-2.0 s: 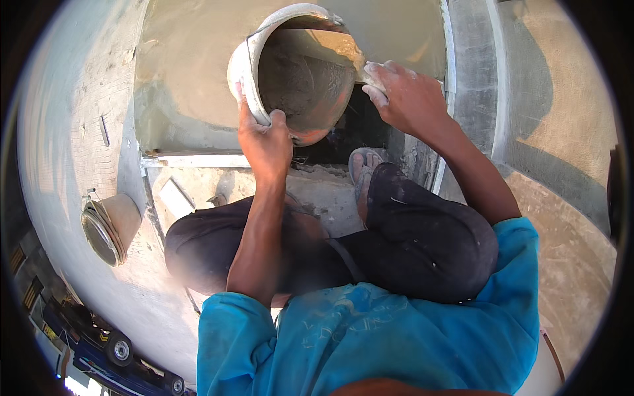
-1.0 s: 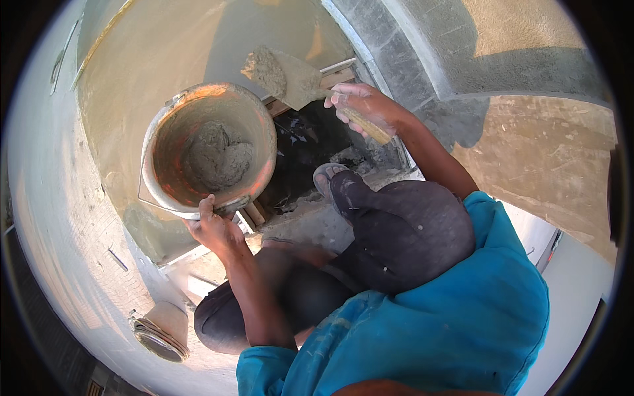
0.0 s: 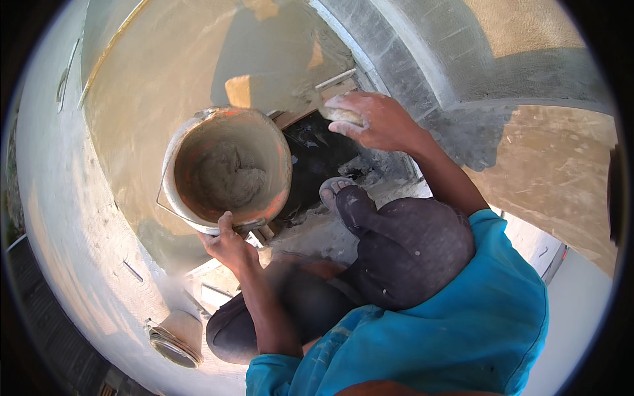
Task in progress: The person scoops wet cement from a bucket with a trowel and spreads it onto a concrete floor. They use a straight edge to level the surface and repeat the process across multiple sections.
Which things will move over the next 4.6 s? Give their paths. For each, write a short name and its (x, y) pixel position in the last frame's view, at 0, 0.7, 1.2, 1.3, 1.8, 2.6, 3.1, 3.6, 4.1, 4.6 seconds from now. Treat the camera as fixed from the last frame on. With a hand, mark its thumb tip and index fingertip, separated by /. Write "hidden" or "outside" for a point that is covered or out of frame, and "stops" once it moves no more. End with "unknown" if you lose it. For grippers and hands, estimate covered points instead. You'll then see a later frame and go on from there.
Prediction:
cement-stained orange bucket: (227, 171) (243, 164) (239, 169) (240, 173) (243, 174) (254, 167) (253, 173) stops
trowel with wooden handle: (302, 102) (270, 181) (307, 122) (328, 86) (303, 87) (294, 180) (357, 79) (361, 57) (354, 61) (353, 62)
left hand: (226, 214)/(202, 208) (240, 208)/(220, 199) (236, 214)/(217, 208) (237, 218)/(218, 212) (241, 217)/(225, 210) (247, 212)/(227, 203) (250, 218)/(232, 209) stops
right hand: (335, 127)/(330, 103) (293, 192)/(286, 181) (331, 124)/(321, 133) (340, 89)/(333, 96) (335, 112)/(327, 90) (312, 180)/(309, 185) (363, 90)/(360, 89) (364, 77)/(373, 64) (357, 78)/(365, 64) (354, 80)/(361, 66)

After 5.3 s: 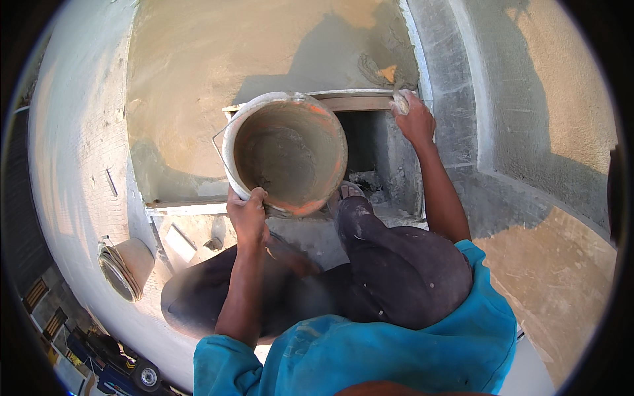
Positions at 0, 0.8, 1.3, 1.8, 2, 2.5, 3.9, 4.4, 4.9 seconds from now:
cement-stained orange bucket: (285, 154) (285, 155) (280, 157) (277, 160) (270, 161) (260, 164) (280, 154) stops
trowel with wooden handle: (392, 87) (408, 82) (341, 82) (383, 86) (343, 86) (383, 65) (332, 147) (409, 49) (388, 52)
left hand: (262, 191)/(251, 172) (260, 193)/(246, 174) (257, 194)/(244, 177) (256, 203)/(242, 185) (250, 206)/(235, 187) (240, 211)/(226, 193) (263, 190)/(252, 180) (258, 194)/(241, 178) (256, 197)/(242, 182)
right hand: (391, 103)/(401, 90) (405, 86)/(407, 87) (339, 91)/(346, 90) (376, 88)/(387, 92) (336, 94)/(349, 92) (373, 70)/(385, 70) (351, 160)/(344, 158) (401, 67)/(416, 58) (386, 64)/(399, 55)

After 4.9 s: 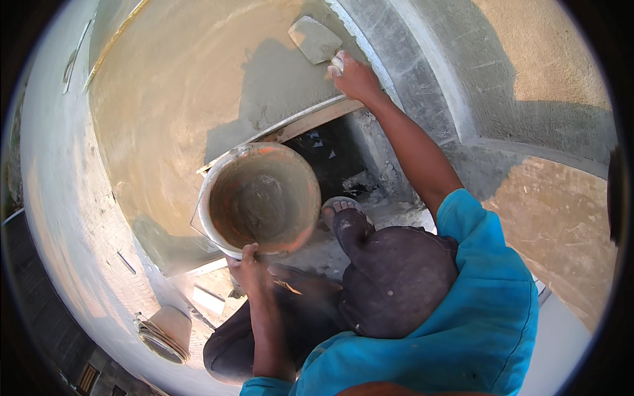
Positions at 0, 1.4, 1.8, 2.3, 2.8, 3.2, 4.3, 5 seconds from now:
cement-stained orange bucket: (260, 201) (259, 210) (254, 208) (250, 200) (255, 202) (254, 206) (251, 212) (247, 219)
trowel with wooden handle: (330, 56) (302, 150) (311, 190) (302, 178) (344, 27) (343, 24) (305, 27) (277, 28)
left hand: (254, 246)/(238, 235) (260, 246)/(243, 237) (261, 233)/(241, 221) (257, 233)/(240, 223) (254, 245)/(238, 235) (253, 251)/(236, 240) (256, 257)/(236, 244) (263, 265)/(245, 252)
right hand: (333, 70)/(342, 54) (333, 168)/(321, 147) (322, 208)/(314, 197) (319, 190)/(312, 186) (342, 48)/(348, 33) (337, 36)/(349, 27) (300, 29)/(311, 28) (268, 36)/(279, 34)

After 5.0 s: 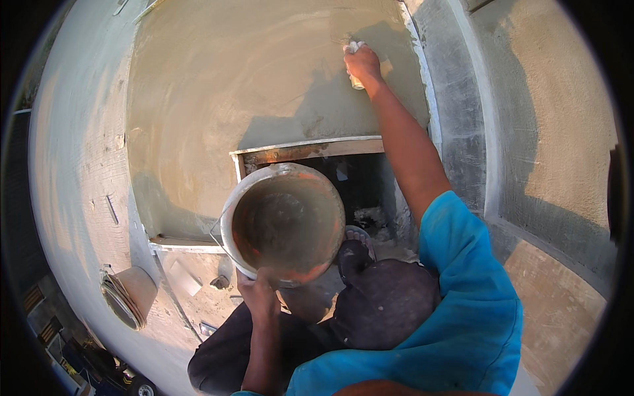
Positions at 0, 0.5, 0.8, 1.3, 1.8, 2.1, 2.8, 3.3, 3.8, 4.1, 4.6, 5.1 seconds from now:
cement-stained orange bucket: (282, 225) (270, 232) (250, 243) (232, 256) (228, 275) (213, 294) (173, 328) (192, 320) (183, 327) stops
trowel with wooden handle: (352, 44) (265, 74) (298, 46) (238, 104) (305, 196) (287, 231) (177, 315) stops
left hand: (270, 269)/(253, 251) (272, 278)/(255, 261) (270, 284)/(256, 270) (265, 291)/(252, 279) (263, 288)/(245, 274) (243, 308)/(229, 296) (193, 346)/(192, 346) (221, 333)/(226, 328) (261, 380)/(267, 374) outside outside outside
right hand: (344, 49)/(353, 51) (264, 79)/(275, 72) (287, 53)/(299, 51) (232, 116)/(237, 101) (317, 233)/(291, 211) (290, 276)/(263, 251) (312, 180)/(286, 143) (325, 322)/(339, 294) (346, 349)/(347, 336) outside (346, 279)/(341, 284) (158, 395)/(160, 390)

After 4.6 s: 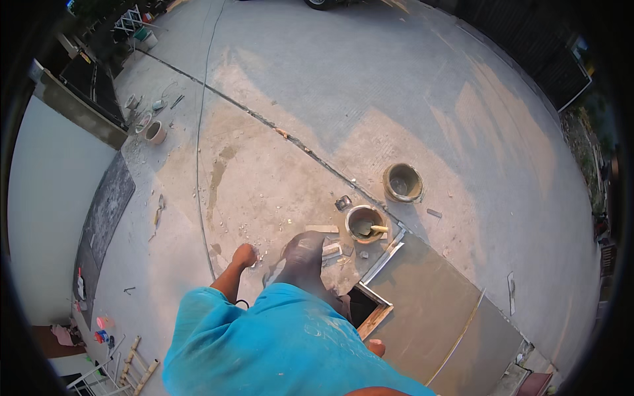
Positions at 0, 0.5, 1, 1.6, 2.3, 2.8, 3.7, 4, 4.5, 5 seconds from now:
left hand: (256, 258)/(255, 258) (243, 185)/(240, 190) (275, 135)/(274, 138) (358, 74)/(357, 77) (484, 97)/(480, 93) (510, 142)/(509, 144) (537, 214)/(535, 215) (529, 232)/(525, 234) (525, 244)/(524, 242) (525, 228)/(525, 223)
right hand: (371, 342)/(370, 340) (376, 238)/(376, 239) (379, 205)/(378, 206) (441, 152)/(444, 149) (409, 138)/(409, 141) (506, 191)/(507, 195) (514, 221)/(505, 220) (504, 232)/(498, 229) (505, 247)/(502, 244) (505, 236)/(501, 235)

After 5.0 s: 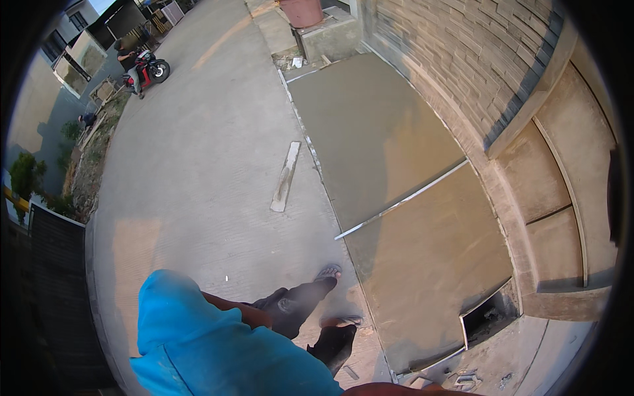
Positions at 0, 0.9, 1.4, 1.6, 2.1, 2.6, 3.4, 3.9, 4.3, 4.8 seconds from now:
long metal straight edge: (404, 201) (404, 201) (400, 199) (401, 201) (398, 201) (398, 203) (404, 212) (410, 221) (414, 228) (425, 257)
left hand: (273, 338)/(263, 336) (356, 214)/(354, 212) (381, 206)/(383, 199) (380, 208)/(382, 198) (382, 204)/(382, 195) (385, 207)/(387, 199) (389, 213)/(393, 206) (396, 224)/(401, 217) (400, 233)/(404, 225) (410, 260)/(416, 252)
right hand: (321, 352)/(322, 352) (369, 311)/(372, 308) (357, 311)/(360, 307) (340, 287)/(344, 284) (330, 251)/(335, 252) (329, 239)/(336, 241) (332, 238)/(330, 243) (338, 249)/(338, 255) (345, 263)/(344, 269) (350, 276)/(349, 282)

